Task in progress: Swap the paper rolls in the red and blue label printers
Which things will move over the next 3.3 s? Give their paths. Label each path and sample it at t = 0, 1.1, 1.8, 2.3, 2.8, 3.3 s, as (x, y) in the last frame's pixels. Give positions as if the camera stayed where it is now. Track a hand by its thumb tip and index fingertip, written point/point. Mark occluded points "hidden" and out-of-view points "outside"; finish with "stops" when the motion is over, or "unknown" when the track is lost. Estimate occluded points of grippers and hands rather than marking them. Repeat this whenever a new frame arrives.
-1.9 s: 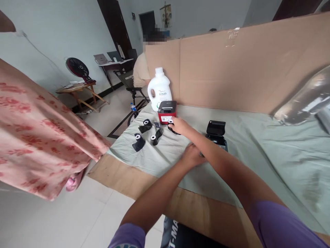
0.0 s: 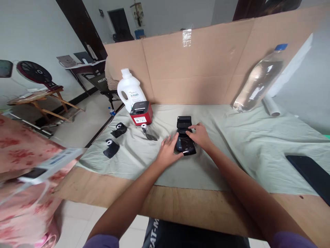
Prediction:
dark blue label printer: (185, 141) (185, 143) (185, 141) (231, 122) (245, 121) (243, 121)
left hand: (183, 153)/(179, 133) (181, 154)/(187, 152) (179, 153)/(180, 136) (226, 131)/(228, 117) (240, 128)/(243, 117) (214, 141)/(219, 131)
right hand: (187, 131)/(188, 128) (187, 133)/(186, 128) (189, 131)/(187, 129) (240, 112)/(234, 112) (255, 113)/(250, 114) (255, 118)/(254, 116)

